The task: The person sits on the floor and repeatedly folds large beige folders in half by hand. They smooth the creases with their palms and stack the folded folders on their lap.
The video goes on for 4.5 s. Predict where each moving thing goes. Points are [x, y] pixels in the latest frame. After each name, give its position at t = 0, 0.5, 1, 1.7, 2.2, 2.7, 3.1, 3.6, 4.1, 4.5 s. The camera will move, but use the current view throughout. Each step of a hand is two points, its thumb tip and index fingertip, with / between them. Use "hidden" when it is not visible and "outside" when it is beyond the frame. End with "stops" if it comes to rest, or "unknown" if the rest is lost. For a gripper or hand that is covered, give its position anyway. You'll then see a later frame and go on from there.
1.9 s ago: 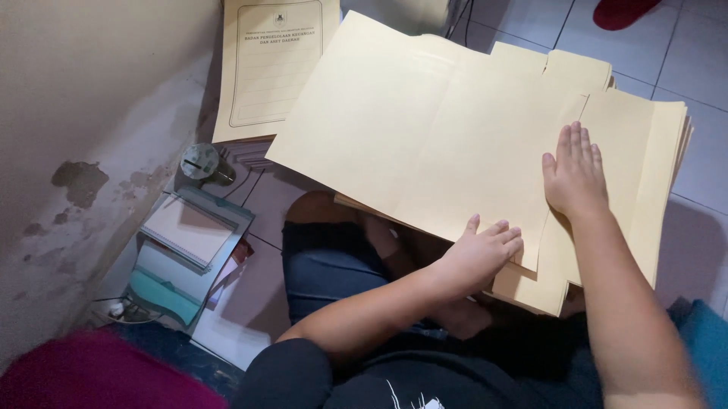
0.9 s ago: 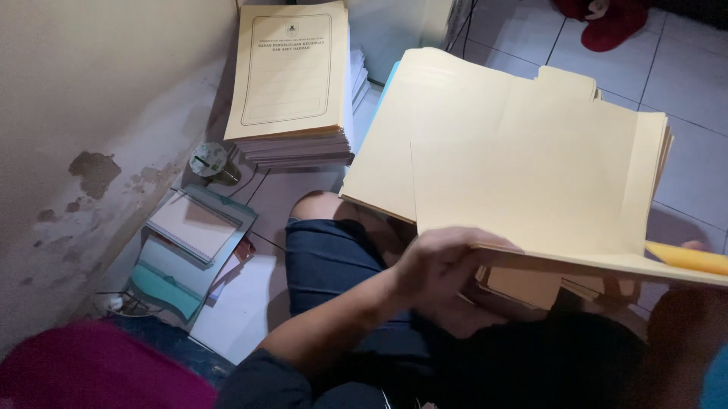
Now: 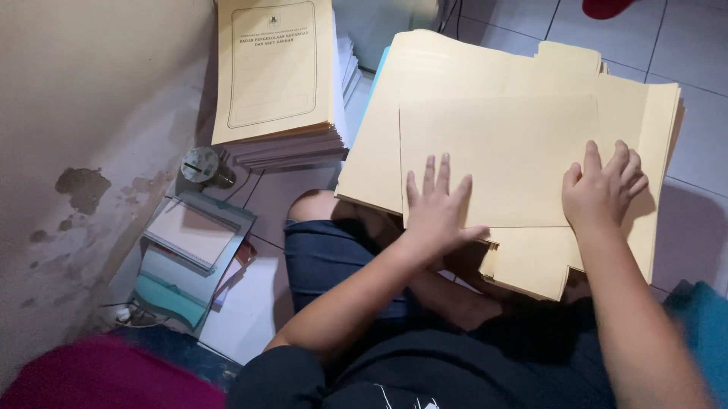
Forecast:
beige paper folder: [500, 162] [503, 166] [507, 164] [505, 162] [516, 168] [506, 166] stops
left hand: [485, 224]/[466, 167] [454, 149]/[432, 114] [465, 139]/[455, 105] [459, 135]/[435, 102] [460, 133]/[442, 105] [462, 151]/[447, 117] [448, 194]/[434, 160] [491, 123]/[488, 93] [466, 125]/[457, 96] [462, 215]/[457, 175]
right hand: [573, 168]/[589, 146] [549, 166]/[578, 137] [503, 122]/[519, 94] [572, 174]/[598, 144] [467, 127]/[481, 98] [556, 174]/[596, 145] [558, 176]/[598, 147] [548, 158]/[582, 129] [523, 127]/[544, 99] [558, 183]/[595, 160]

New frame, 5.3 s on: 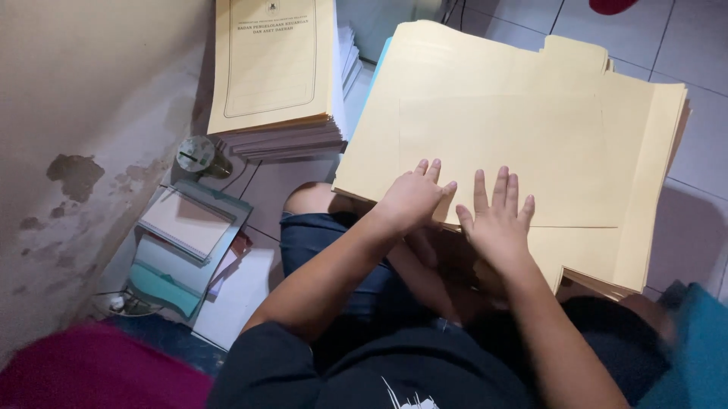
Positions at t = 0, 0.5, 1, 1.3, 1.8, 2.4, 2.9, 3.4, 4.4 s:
beige paper folder: [504, 161] [510, 155] [441, 91] [295, 57] [265, 53] [273, 59] stops
beige paper folder: [500, 74] [500, 74] [500, 74] [500, 74] [500, 74] [500, 74] [500, 147] stops
left hand: [439, 229]/[455, 186] [430, 202]/[440, 198] [321, 154]/[331, 170] [227, 85]/[196, 65] [247, 123]/[218, 99] [283, 138]/[270, 118] [488, 262]/[514, 197] [499, 243]/[512, 204] [494, 224]/[510, 215]
right hand: [464, 204]/[486, 173] [620, 208]/[647, 184] [484, 179]/[503, 151] [347, 76]/[344, 40] [317, 92]/[320, 64] [374, 136]/[377, 102] [512, 290]/[525, 238] [534, 280]/[534, 244] [503, 220]/[530, 195]

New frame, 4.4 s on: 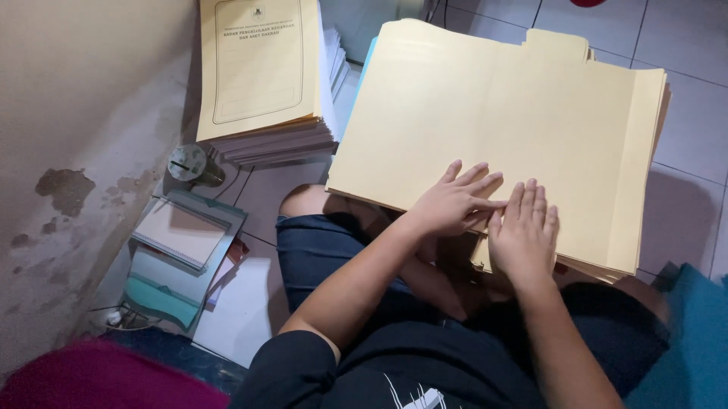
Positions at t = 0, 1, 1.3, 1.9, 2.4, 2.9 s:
left hand: [490, 217]/[506, 207] [477, 208]/[499, 206] [475, 207]/[497, 206] [471, 206]/[492, 205] [508, 242]/[497, 206] [508, 240]/[505, 208]
right hand: [499, 212]/[524, 187] [525, 197]/[554, 175] [540, 195]/[567, 173] [511, 193]/[525, 167] [538, 193]/[553, 170] [578, 206]/[604, 187]

